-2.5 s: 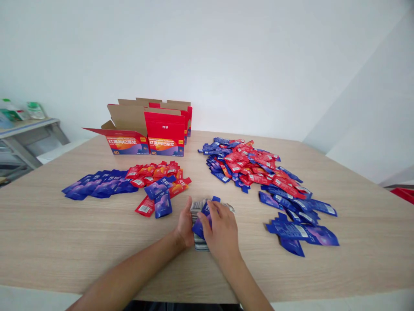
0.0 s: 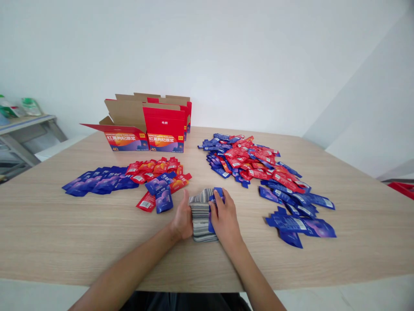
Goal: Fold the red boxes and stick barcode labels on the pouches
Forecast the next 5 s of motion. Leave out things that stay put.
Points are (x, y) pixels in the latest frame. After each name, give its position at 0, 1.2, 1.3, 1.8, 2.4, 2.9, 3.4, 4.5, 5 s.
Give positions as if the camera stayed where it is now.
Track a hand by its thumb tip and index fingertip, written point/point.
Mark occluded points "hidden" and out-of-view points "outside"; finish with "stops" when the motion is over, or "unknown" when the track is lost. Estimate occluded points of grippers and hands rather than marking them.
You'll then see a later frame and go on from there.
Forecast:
blue pouch: (216, 210) (226, 206) (221, 202) (206, 197) (195, 200) (197, 198) (196, 212) (211, 204) (212, 210)
gray striped cloth: (204, 216) (214, 231) (213, 229) (201, 219) (200, 207) (209, 215) (200, 205) (206, 225) (205, 222)
left hand: (188, 189)/(215, 196) (194, 194)/(226, 208) (191, 191)/(223, 203) (182, 190)/(212, 192) (171, 186)/(201, 184) (180, 190)/(210, 193) (172, 183)/(202, 184) (190, 191)/(220, 199) (181, 187)/(215, 198)
right hand: (212, 202)/(213, 191) (225, 195)/(226, 188) (217, 198)/(223, 188) (199, 212)/(206, 193) (200, 219)/(193, 200) (192, 219)/(195, 196) (205, 221)/(197, 213) (213, 208)/(205, 193) (207, 211)/(208, 197)

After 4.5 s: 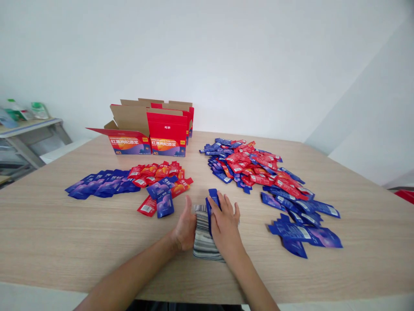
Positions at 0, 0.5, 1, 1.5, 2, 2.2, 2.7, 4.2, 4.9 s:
blue pouch: (213, 210) (214, 216) (224, 203) (203, 204) (204, 216) (201, 211) (205, 227) (209, 222) (162, 192)
gray striped cloth: (207, 232) (206, 228) (210, 232) (202, 220) (207, 230) (207, 228) (205, 217) (206, 223) (210, 220)
left hand: (191, 196)/(222, 205) (182, 192)/(216, 203) (188, 197)/(224, 211) (176, 192)/(207, 195) (182, 195)/(211, 204) (183, 194)/(214, 200) (188, 193)/(212, 201) (210, 211)/(207, 208) unknown
right hand: (215, 214)/(206, 199) (209, 217)/(209, 202) (220, 204)/(223, 194) (199, 220)/(201, 201) (205, 228)/(200, 213) (204, 226)/(200, 201) (207, 239)/(198, 218) (219, 239)/(203, 221) (166, 191)/(162, 194)

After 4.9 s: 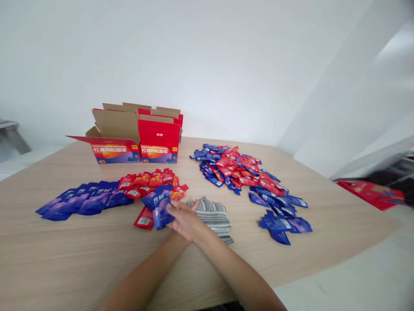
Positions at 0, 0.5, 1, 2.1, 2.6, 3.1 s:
gray striped cloth: (211, 224) (213, 222) (208, 218) (204, 224) (193, 215) (191, 213)
blue pouch: (276, 223) (250, 217) (226, 211) (203, 206) (195, 200) (192, 197)
right hand: (168, 200)/(162, 204) (242, 210)/(252, 201) (226, 213)/(220, 203) (196, 205)/(192, 196) (191, 217)/(184, 204) (187, 239)/(185, 203)

